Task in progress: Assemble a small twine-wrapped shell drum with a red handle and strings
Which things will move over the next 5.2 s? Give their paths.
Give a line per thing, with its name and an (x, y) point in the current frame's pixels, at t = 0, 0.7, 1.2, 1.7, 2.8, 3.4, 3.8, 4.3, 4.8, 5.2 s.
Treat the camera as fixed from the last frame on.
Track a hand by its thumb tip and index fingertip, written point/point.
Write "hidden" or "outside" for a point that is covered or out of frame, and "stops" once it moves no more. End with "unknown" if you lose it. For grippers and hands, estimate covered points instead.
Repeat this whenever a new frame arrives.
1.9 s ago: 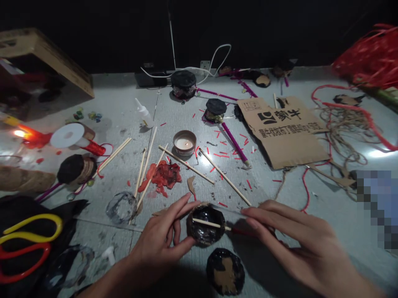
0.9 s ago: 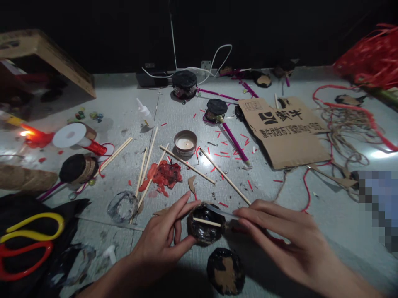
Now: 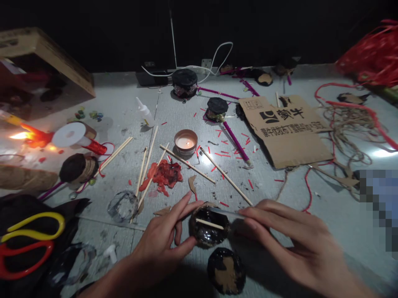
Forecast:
translucent glue stick: (226, 212) (227, 209) (202, 133) (198, 139) (198, 140) (198, 138) (199, 137) (222, 197) (217, 205) (210, 211)
right hand: (249, 220)/(234, 220) (256, 216)/(240, 213) (213, 134)/(207, 140) (208, 136)/(205, 143) (208, 137)/(204, 144) (209, 137)/(207, 147) (207, 136)/(204, 144) (242, 193)/(237, 199) (235, 202)/(229, 211) (227, 207)/(219, 212)

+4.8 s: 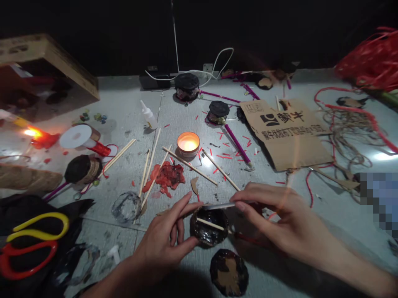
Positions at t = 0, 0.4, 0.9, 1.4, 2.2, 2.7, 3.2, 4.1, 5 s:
translucent glue stick: (220, 206) (213, 211) (215, 220) (218, 234) (214, 209) (223, 205) (212, 176) (199, 142) (224, 201)
right hand: (238, 203)/(232, 212) (229, 208)/(222, 213) (234, 220)/(229, 232) (238, 229)/(230, 241) (232, 208)/(220, 210) (249, 209)/(236, 210) unknown

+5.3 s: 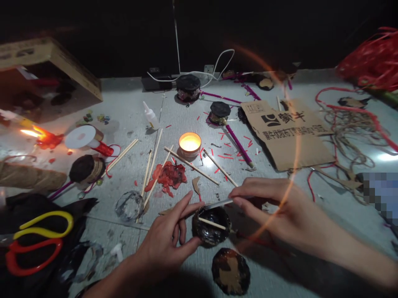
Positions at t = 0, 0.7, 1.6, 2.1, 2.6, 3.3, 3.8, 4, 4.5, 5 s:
twine-wrapped drum shell with red handle: (211, 226) (211, 228) (211, 227) (212, 228) (212, 227) (213, 230) (214, 234) (215, 235) (217, 249) (217, 249)
translucent glue stick: (220, 204) (213, 213) (220, 237) (227, 247) (255, 232) (246, 175) stops
round black-covered cardboard drumhead: (231, 272) (231, 272) (231, 272) (231, 272) (231, 272) (231, 272) (231, 276) (245, 292) outside outside
left hand: (195, 237)/(195, 192) (193, 238)/(190, 187) (194, 237)/(193, 190) (193, 238)/(195, 191) (195, 238)/(194, 191) (202, 244)/(197, 193) (205, 247)/(198, 196) (206, 249)/(200, 197) outside/(221, 290) outside
right hand: (234, 200)/(229, 208) (230, 210)/(225, 225) (243, 237)/(236, 252) (250, 250)/(238, 260) (286, 237)/(271, 225) (276, 198)/(266, 187) (242, 297)/(238, 260) outside/(261, 278) outside outside

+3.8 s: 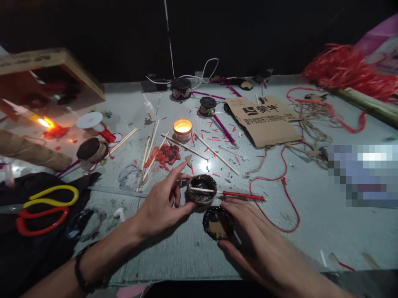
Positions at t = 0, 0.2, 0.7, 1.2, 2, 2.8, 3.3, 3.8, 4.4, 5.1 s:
twine-wrapped drum shell with red handle: (202, 190) (202, 191) (202, 190) (202, 190) (198, 195) (200, 197) (200, 197) (203, 199) stops
round black-covered cardboard drumhead: (217, 224) (226, 227) (226, 226) (222, 240) (203, 188) (200, 189) (200, 188) (202, 189) stops
left hand: (195, 202)/(188, 162) (195, 203)/(189, 162) (206, 241)/(197, 182) (211, 258)/(197, 192) (196, 206)/(188, 166) (197, 203)/(201, 181) (194, 201)/(200, 188) (194, 201)/(204, 191) (195, 206)/(207, 192) (197, 207)/(205, 185)
right hand: (226, 239)/(221, 206) (237, 245)/(235, 207) (239, 248)/(246, 197) (230, 297)/(230, 211) (197, 210)/(195, 176) (209, 217)/(202, 185) (217, 202)/(203, 189) (215, 208)/(202, 191) (216, 207)/(204, 190) (214, 205)/(198, 186)

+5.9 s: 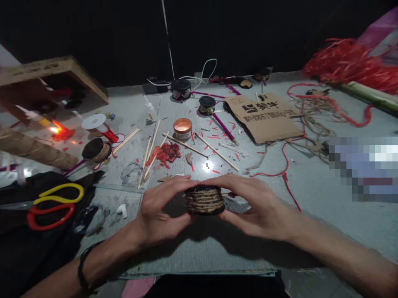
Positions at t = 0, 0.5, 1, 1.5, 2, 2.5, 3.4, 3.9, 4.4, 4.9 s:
twine-wrapped drum shell with red handle: (205, 201) (211, 215) (210, 214) (209, 218) (210, 222) (204, 215) (206, 211) (207, 216) (208, 223) (214, 207)
round black-covered cardboard drumhead: (204, 188) (209, 201) (208, 198) (208, 205) (208, 209) (204, 198) (206, 197) (208, 200) (209, 205) (214, 191)
left hand: (192, 206)/(198, 185) (198, 213)/(208, 198) (205, 217)/(205, 193) (194, 211)/(205, 200) (192, 213)/(207, 207) (190, 208)/(201, 202) (186, 210)/(200, 196) (186, 212)/(203, 198) (193, 225)/(200, 204) (202, 220)/(195, 189)
right hand: (216, 209)/(203, 188) (220, 218)/(205, 198) (215, 220)/(206, 195) (224, 209)/(205, 197) (228, 214)/(207, 203) (222, 219)/(205, 211) (218, 208)/(201, 191) (221, 211)/(205, 194) (220, 213)/(211, 192) (231, 207)/(216, 196)

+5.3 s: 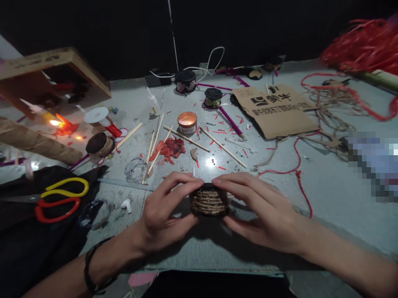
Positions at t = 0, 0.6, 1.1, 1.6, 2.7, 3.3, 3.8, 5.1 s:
twine-wrapped drum shell with red handle: (209, 202) (209, 202) (209, 202) (208, 209) (215, 194) (208, 206) (204, 198) (212, 206)
round black-covered cardboard drumhead: (208, 187) (208, 188) (209, 187) (208, 194) (220, 180) (221, 209) (217, 203) (213, 194)
left hand: (200, 205)/(204, 185) (204, 207)/(206, 188) (204, 208)/(210, 181) (198, 211)/(211, 190) (214, 219)/(207, 168) (211, 223)/(213, 182) (198, 209)/(206, 175) (208, 217)/(212, 193)
right hand: (225, 211)/(216, 187) (224, 210)/(214, 188) (229, 200)/(215, 184) (231, 204)/(215, 190) (231, 200)/(226, 193) (223, 229)/(217, 197) (225, 213)/(214, 193) (220, 221)/(214, 197)

